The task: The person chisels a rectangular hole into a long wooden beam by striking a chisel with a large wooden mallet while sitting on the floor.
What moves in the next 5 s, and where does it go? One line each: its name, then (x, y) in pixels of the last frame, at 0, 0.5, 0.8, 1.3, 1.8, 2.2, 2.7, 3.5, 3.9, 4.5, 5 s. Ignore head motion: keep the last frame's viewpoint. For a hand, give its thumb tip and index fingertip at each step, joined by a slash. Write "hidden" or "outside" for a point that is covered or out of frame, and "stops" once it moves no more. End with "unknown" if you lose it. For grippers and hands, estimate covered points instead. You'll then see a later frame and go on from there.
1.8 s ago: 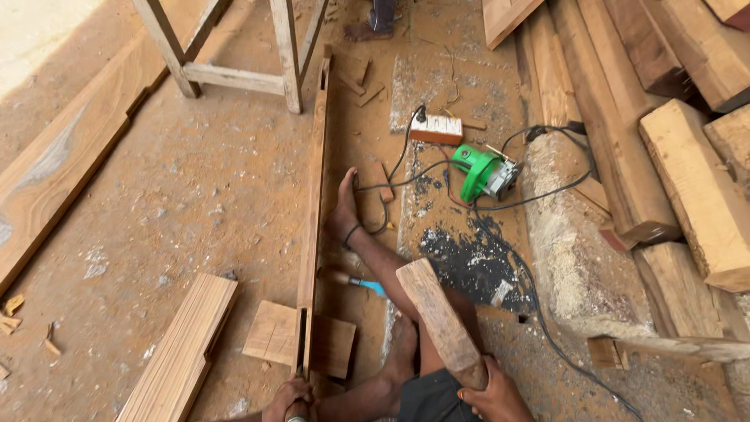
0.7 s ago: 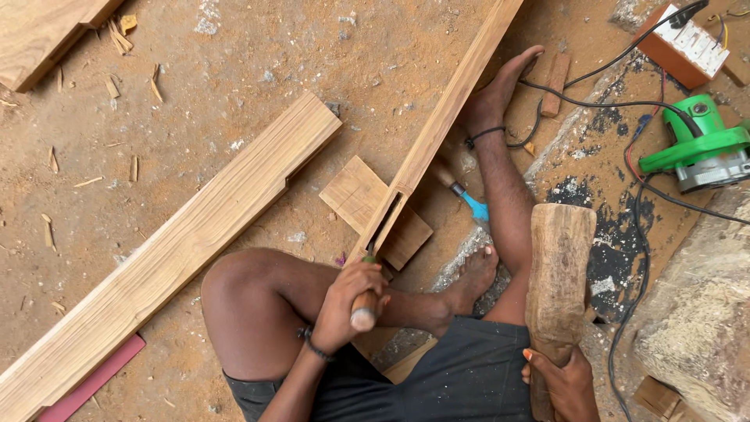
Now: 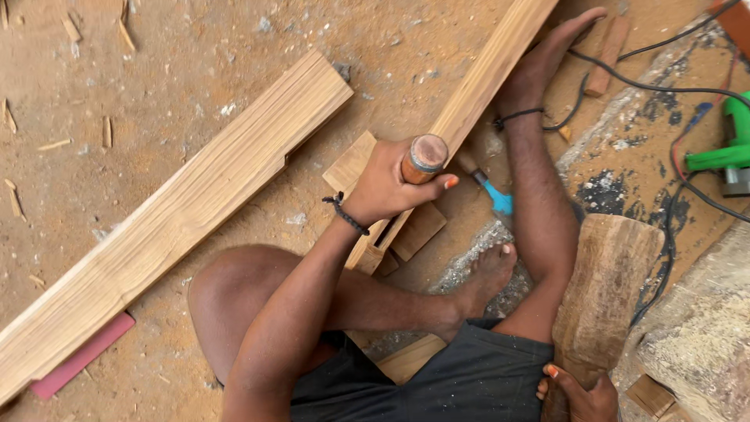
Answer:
large wooden mallet: (598, 311) (598, 309) (598, 309) (594, 305) (604, 314) (596, 303) (581, 124) (538, 167) (634, 103) (531, 155) (550, 253)
wooden-handled chisel with metal ring: (421, 164) (352, 151) (429, 189) (452, 183) (458, 158) (468, 152) (471, 148) (460, 152) (467, 155) (466, 151) (447, 174)
left hand: (454, 185)/(439, 170) (378, 142)/(372, 148) (447, 208)/(440, 187) (463, 205)/(463, 179) (470, 178)/(464, 160) (480, 176)/(472, 156) (479, 175)/(471, 155) (472, 179)/(466, 169) (478, 184)/(470, 174) (474, 179)/(464, 158) (461, 195)/(450, 184)
right hand: (554, 370)/(556, 365) (554, 374)/(558, 366) (553, 375)/(551, 371) (557, 377)/(562, 371) (561, 385)/(568, 376) (555, 376)/(574, 368) (572, 233)/(625, 195) (551, 242)/(574, 210) (593, 195)/(633, 163) (557, 237)/(587, 199) (560, 310)/(582, 286)

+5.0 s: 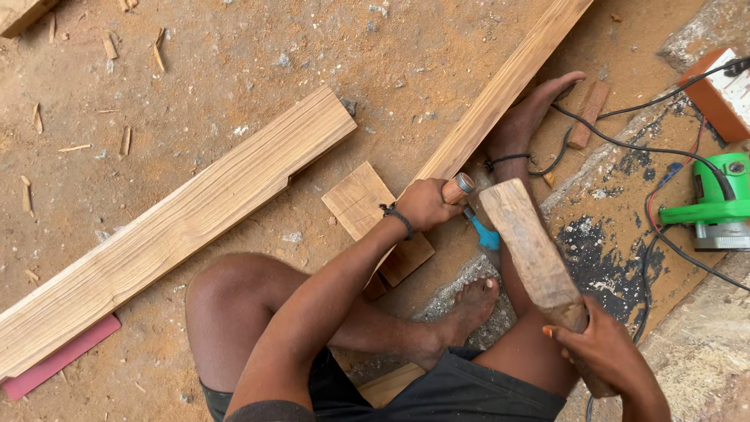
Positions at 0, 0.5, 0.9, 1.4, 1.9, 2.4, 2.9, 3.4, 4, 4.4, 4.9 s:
large wooden mallet: (541, 275) (572, 307) (580, 335) (628, 350) outside (703, 359) (465, 281) (689, 274) (553, 317) (550, 316) (583, 334)
wooden-handled chisel with metal ring: (451, 191) (432, 36) (360, 211) (380, 214) (420, 252) (401, 240) (408, 236) (415, 232) (373, 307) (450, 218) (456, 234)
left hand: (463, 212)/(453, 201) (450, 57)/(428, 48) (400, 221)/(387, 213) (413, 235)/(400, 227) (435, 280)/(440, 248) (422, 265)/(421, 237) (421, 245)/(432, 226) (425, 259)/(427, 241) (392, 330)/(393, 313) (457, 239)/(466, 218) (475, 251)/(478, 230)
right hand: (547, 330)/(569, 310) (553, 354)/(570, 341) (545, 388)/(553, 379) (555, 406)/(563, 393) outside (586, 409)/(675, 419) (496, 360)/(545, 326) (529, 363)/(592, 351) (525, 381)/(578, 363) (521, 376)/(565, 363) (542, 376)/(563, 369)

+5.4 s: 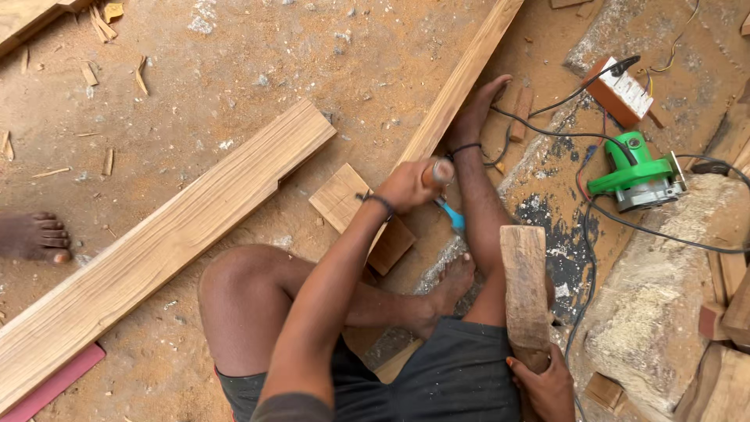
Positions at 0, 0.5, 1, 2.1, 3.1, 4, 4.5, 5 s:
large wooden mallet: (526, 305) (555, 312) (556, 301) (536, 311) (541, 306) (682, 250) (719, 301) (499, 220)
wooden-handled chisel with metal ring: (434, 177) (438, 192) (429, 184) (400, 183) (409, 166) (405, 181) (422, 179) (433, 176)
left hand: (436, 190)/(435, 174) (440, 194)/(432, 172) (437, 196)/(434, 182) (432, 199)/(413, 176) (431, 197)/(403, 162) (432, 192)/(417, 179) (428, 199)/(424, 175) (426, 203)/(425, 195)
right hand: (508, 357)/(529, 347) (521, 355)/(533, 351) (520, 352)/(527, 354) (515, 356)/(528, 348) (514, 357)/(525, 355) (576, 313)/(620, 297) (690, 288)/(746, 267) (491, 283)/(519, 255)

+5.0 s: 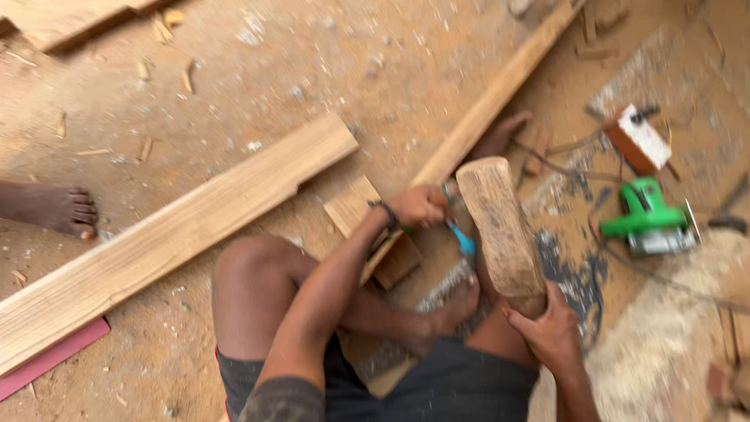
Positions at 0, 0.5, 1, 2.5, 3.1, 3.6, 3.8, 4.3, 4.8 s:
large wooden mallet: (504, 240) (529, 301) (496, 346) (495, 237) (709, 366) (666, 230) (490, 253) (540, 320) (642, 272)
wooden-handled chisel with metal ring: (443, 193) (386, 205) (396, 199) (408, 188) (433, 196) (424, 186) (428, 186) (426, 204) (422, 196)
left hand: (435, 219)/(433, 211) (394, 224)/(393, 211) (411, 216)/(405, 204) (425, 199)/(419, 182) (431, 213)/(438, 194) (427, 204)/(427, 188) (424, 209)/(427, 195) (434, 218)/(436, 199) (431, 216)/(429, 194)
right hand: (492, 300)/(520, 275) (486, 279)/(510, 274) (450, 116)/(496, 108) (472, 300)/(501, 279) (484, 129)/(522, 129) (473, 187)/(516, 169) (487, 325)/(515, 307) (503, 379)/(527, 371) (531, 335)/(552, 327)

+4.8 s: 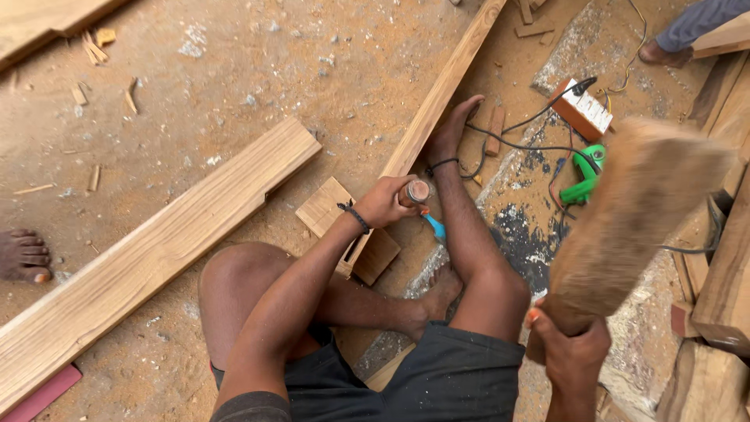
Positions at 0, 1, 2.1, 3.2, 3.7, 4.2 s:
large wooden mallet: (621, 234) (640, 183) (528, 252) (563, 299) (698, 314) (454, 220)
wooden-handled chisel with metal ring: (411, 195) (418, 195) (403, 208) (412, 188) (417, 207) (407, 213)
left hand: (423, 212)/(417, 192) (425, 210)/(425, 191) (413, 206)/(403, 199) (429, 214)/(428, 191) (426, 226)/(425, 193) (413, 210)/(414, 189)
right hand: (533, 309)/(551, 298) (522, 251)/(553, 225) (494, 307)/(503, 304) (523, 337)/(519, 340) (661, 303)/(709, 298) (475, 284)/(502, 255)

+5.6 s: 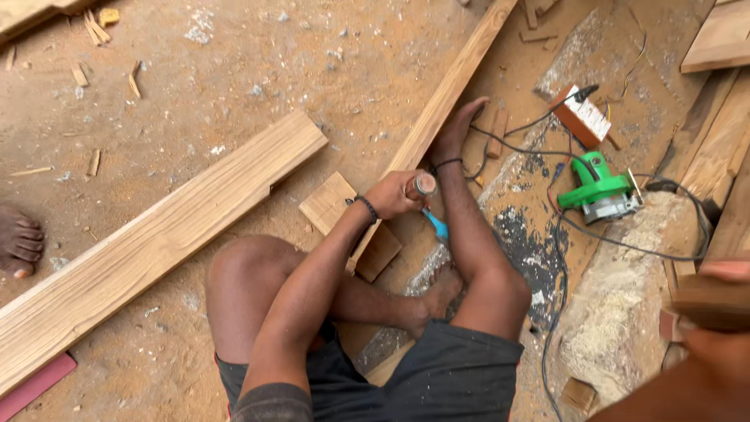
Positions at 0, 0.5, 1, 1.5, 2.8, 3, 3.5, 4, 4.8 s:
large wooden mallet: (715, 302) (469, 211) (514, 303) (528, 291) (541, 291) stops
wooden-handled chisel with metal ring: (418, 186) (415, 199) (384, 256) (421, 155) (435, 182) (436, 185) (431, 189) (443, 185) (440, 164)
left hand: (423, 211)/(428, 194) (422, 213)/(427, 196) (397, 266)/(396, 251) (429, 178)/(423, 164) (462, 207)/(443, 187) (461, 208)/(445, 185) (445, 209)/(442, 185) (455, 200)/(446, 184) (452, 178)/(443, 163)
right hand: (488, 122)/(480, 103) (484, 271)/(517, 243) (504, 362)/(528, 347) (506, 352)/(516, 349) (521, 348)/(530, 348) stops

